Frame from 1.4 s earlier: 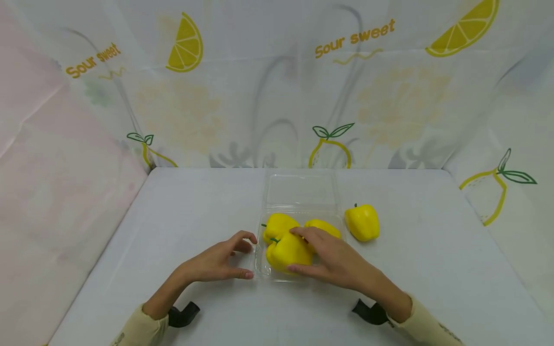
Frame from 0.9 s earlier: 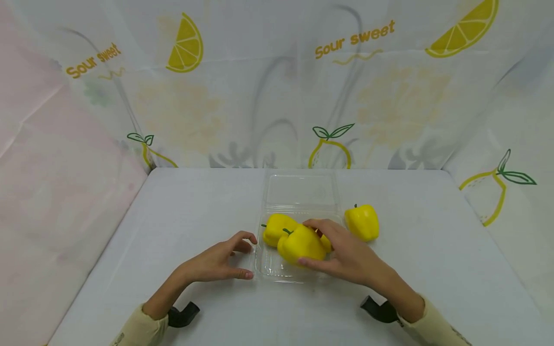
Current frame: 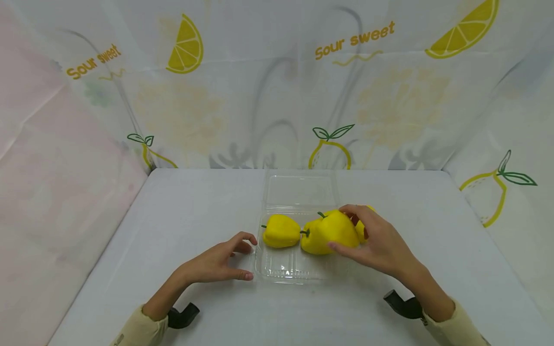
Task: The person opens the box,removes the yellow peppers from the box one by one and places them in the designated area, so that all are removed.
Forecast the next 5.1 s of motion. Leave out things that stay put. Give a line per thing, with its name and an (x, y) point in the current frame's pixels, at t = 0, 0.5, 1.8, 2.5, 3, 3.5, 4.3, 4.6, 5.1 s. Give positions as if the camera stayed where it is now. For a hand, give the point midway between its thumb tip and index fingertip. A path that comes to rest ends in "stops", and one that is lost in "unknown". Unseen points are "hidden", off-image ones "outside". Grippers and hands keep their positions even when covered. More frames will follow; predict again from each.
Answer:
yellow bell pepper: (336, 233) (352, 225) (383, 215) (396, 211) (395, 214) (394, 219) stops
right hand: (332, 231) (351, 222) (385, 210) (398, 206) (396, 208) (395, 213) (392, 216) (395, 215) (391, 211)

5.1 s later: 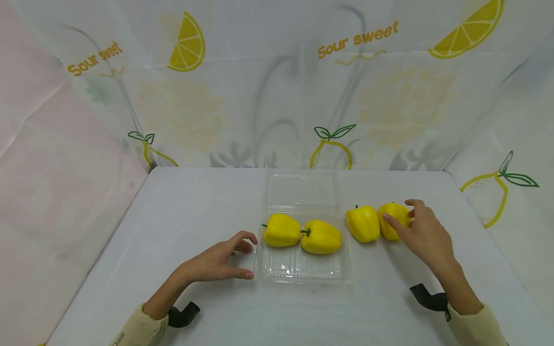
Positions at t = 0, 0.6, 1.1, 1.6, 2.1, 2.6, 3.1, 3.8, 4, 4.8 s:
right hand: (393, 211) (377, 211) (356, 218) (339, 225) (326, 232) (319, 237) stops

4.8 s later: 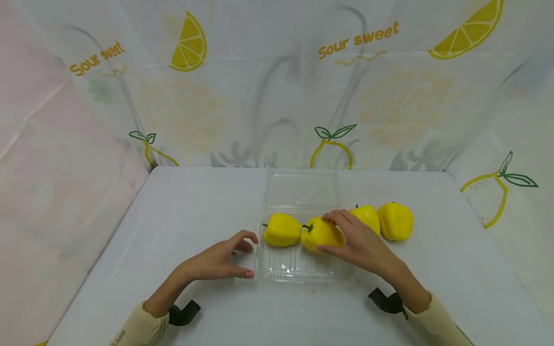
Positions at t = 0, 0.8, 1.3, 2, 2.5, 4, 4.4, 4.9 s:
yellow bell pepper: (322, 235) (333, 227) (351, 227) (370, 234) (377, 244) (371, 260) stops
right hand: (316, 237) (329, 231) (346, 230) (366, 237) (373, 245) (366, 254) (365, 253) (367, 250)

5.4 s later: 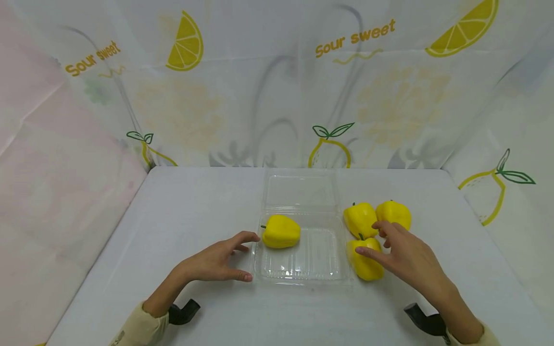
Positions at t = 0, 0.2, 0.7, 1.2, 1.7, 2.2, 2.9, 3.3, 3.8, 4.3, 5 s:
right hand: (361, 241) (355, 239) (332, 237) (315, 233) (300, 234) (289, 234) (280, 233) (276, 231) (271, 233) stops

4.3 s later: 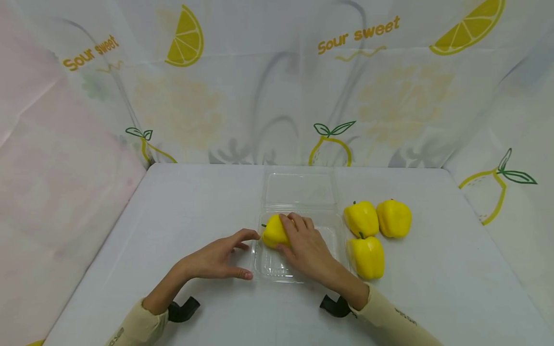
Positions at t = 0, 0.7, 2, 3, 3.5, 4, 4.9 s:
yellow bell pepper: (281, 232) (281, 234) (300, 232) (323, 233) (334, 231) (341, 230) (360, 228)
right hand: (273, 232) (273, 235) (293, 235) (318, 236) (330, 234) (337, 233) (355, 231)

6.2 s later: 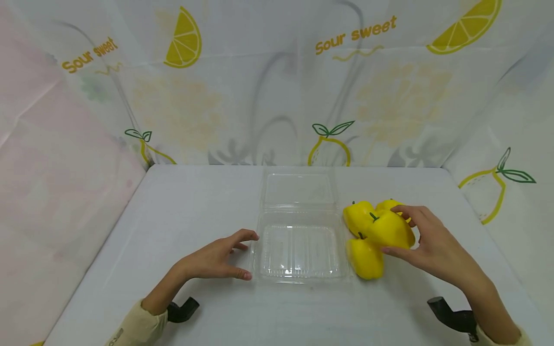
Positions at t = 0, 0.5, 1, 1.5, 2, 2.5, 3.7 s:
yellow bell pepper: (391, 232) (401, 238) (405, 244) (407, 250) (404, 253) (402, 255) (399, 256)
right hand: (384, 232) (394, 238) (401, 244) (402, 251) stops

